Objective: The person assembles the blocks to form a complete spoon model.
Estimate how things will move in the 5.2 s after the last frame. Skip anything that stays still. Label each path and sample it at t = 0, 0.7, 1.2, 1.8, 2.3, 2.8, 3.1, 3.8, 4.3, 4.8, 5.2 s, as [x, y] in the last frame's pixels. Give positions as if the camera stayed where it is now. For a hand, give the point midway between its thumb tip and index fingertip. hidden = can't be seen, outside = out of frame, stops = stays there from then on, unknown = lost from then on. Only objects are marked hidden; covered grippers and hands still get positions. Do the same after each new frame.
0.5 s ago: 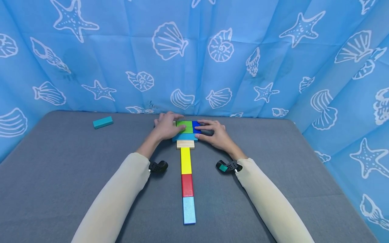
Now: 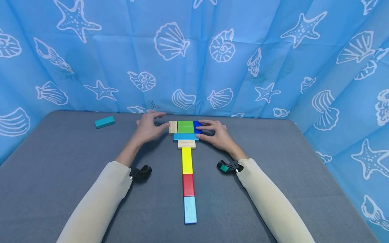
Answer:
teal rectangular block: [105, 122] [105, 122] [105, 122] [105, 122] [105, 122] [105, 122] [106, 122] [107, 120] [111, 114] [120, 110] [131, 109]
left hand: [171, 119] [156, 116] [143, 113] [120, 113] [110, 118] [108, 120] [108, 121] [110, 119] [115, 113] [125, 109] [135, 109]

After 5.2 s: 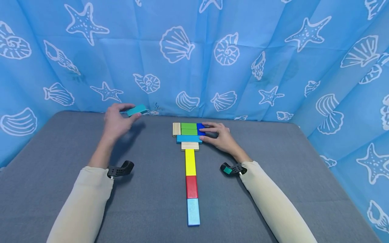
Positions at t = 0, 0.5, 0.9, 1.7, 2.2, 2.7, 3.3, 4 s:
teal rectangular block: [136, 111] [154, 115] [164, 119] [182, 120] [187, 118] stops
left hand: [140, 110] [158, 115] [169, 120] [187, 119] [193, 116] stops

